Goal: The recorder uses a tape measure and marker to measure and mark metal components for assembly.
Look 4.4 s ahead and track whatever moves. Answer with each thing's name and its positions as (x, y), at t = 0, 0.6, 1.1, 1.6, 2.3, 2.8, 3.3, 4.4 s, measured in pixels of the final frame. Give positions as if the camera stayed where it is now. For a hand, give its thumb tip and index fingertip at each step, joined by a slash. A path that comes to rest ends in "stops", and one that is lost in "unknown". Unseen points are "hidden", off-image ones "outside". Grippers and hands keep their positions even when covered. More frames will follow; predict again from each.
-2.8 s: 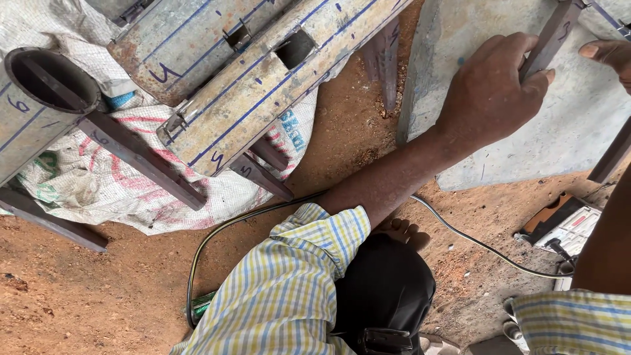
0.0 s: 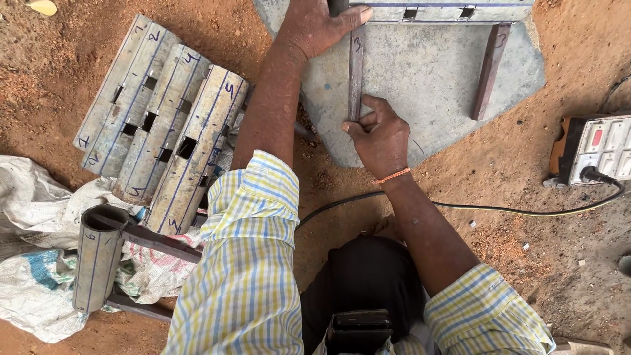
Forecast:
tapered square steel bar marked 3: (356, 71) (354, 72) (394, 64) (394, 64) (394, 64) (384, 60) (376, 72) (527, 344)
dark square steel bar marked 3: (490, 71) (490, 71) (490, 71) (543, 91) (576, 85) stops
slotted metal pipe marked 3: (441, 10) (443, 14) (452, 18) (456, 4) (463, 9) (469, 13) outside hidden
left hand: (367, 22)/outside (371, 21)/outside (391, 25)/outside (485, 34)/(480, 24) unknown
right hand: (345, 126)/(364, 102) (345, 121)/(359, 113) (461, 140)/(484, 126) (481, 135)/(492, 131) (477, 139)/(515, 119) (475, 46)/outside (485, 28)/outside outside

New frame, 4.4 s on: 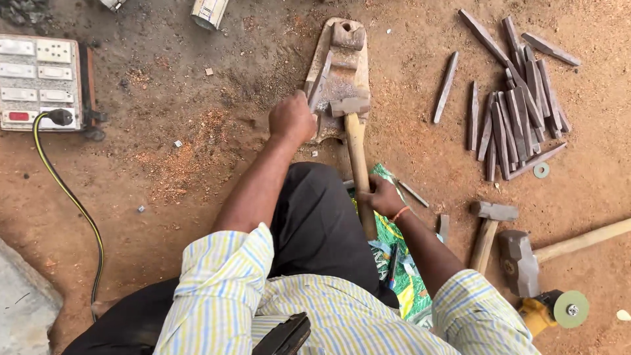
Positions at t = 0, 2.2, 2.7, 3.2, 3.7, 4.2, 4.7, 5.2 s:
tapered square steel bar marked 3: (319, 82) (338, 58) (315, 57) (137, 114) outside outside outside outside
small wooden-handled hammer: (356, 156) hidden (443, 121) (393, 179) hidden hidden hidden hidden
left hand: (312, 118)/(300, 109) (322, 91)/(318, 91) (308, 85)/(306, 84) (175, 138)/(176, 134) outside outside outside outside

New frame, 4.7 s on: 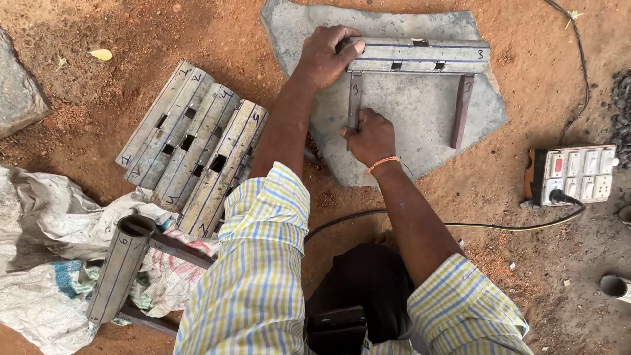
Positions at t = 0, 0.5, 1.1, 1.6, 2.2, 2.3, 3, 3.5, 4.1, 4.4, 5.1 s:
tapered square steel bar marked 3: (354, 101) (353, 101) (353, 100) (353, 108) (354, 109) (365, 92) stops
dark square steel bar marked 3: (461, 110) (461, 110) (461, 110) (461, 110) (461, 110) (461, 110) (480, 114) (481, 116) (475, 133) stops
slotted metal pipe marked 3: (417, 56) (413, 55) (414, 57) (414, 53) (416, 55) (419, 52) (414, 46) (409, 46) (471, 62) stops
left hand: (363, 48)/(356, 35) (360, 47)/(351, 39) (360, 49)/(351, 37) (361, 49)/(351, 34) (363, 49)/(352, 32) (361, 46)/(352, 29) (451, 66)/(479, 28) (446, 70)/(475, 29) (387, 224)/(382, 189) (383, 314)/(360, 261) outside
right hand: (343, 132)/(358, 120) (348, 130)/(357, 114) (344, 124)/(359, 103) (347, 154)/(360, 119) (349, 153)/(363, 122) (365, 158)/(383, 125) (450, 153)/(468, 138) (449, 149)/(460, 145) (485, 263)/(501, 251) (431, 337)/(440, 325) outside

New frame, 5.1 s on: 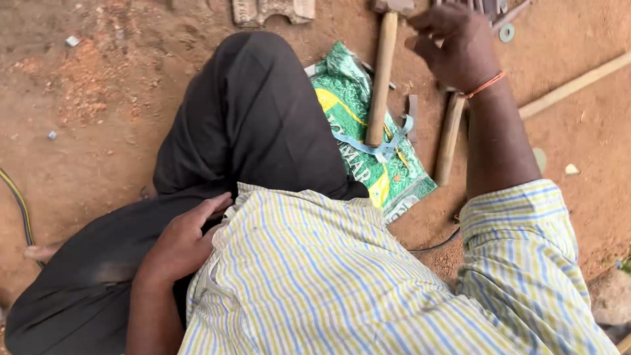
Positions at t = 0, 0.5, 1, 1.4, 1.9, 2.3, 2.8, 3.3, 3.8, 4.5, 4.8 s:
white and blue measuring tape: (377, 149) (343, 131) (370, 129) (378, 72) (402, 60) (319, 115) outside outside outside outside outside
left hand: (217, 224)/(205, 193) (185, 210)/(160, 180) (186, 214)/(157, 182) (274, 189)/(263, 146) (268, 132)/(266, 143) (261, 137)/(255, 139) (41, 248)/(37, 239) outside outside outside outside
right hand: (411, 44)/(415, 32) (348, 146)/(351, 131) (355, 113)/(352, 115) (381, 84)/(362, 84) outside (310, 69)/(300, 34) (25, 163)/outside outside outside outside outside

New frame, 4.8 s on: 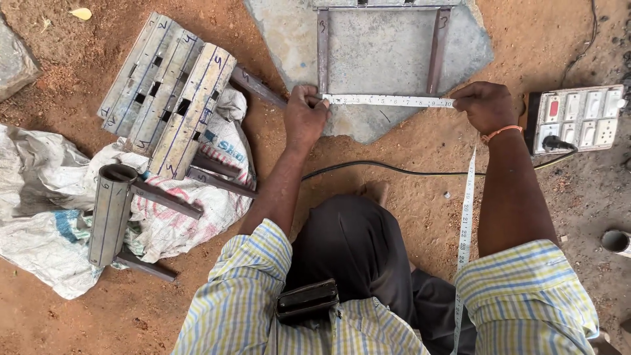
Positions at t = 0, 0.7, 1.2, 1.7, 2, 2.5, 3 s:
white and blue measuring tape: (399, 101) (398, 100) (405, 52) outside outside outside (417, 166)
left hand: (326, 101)/(318, 92) (325, 101)/(318, 93) (321, 55)/(318, 47) outside outside outside (331, 134)/(333, 129)
right hand: (456, 105)/(454, 97) (452, 101)/(449, 97) (467, 67)/(466, 60) outside outside outside (500, 184)/(496, 170)

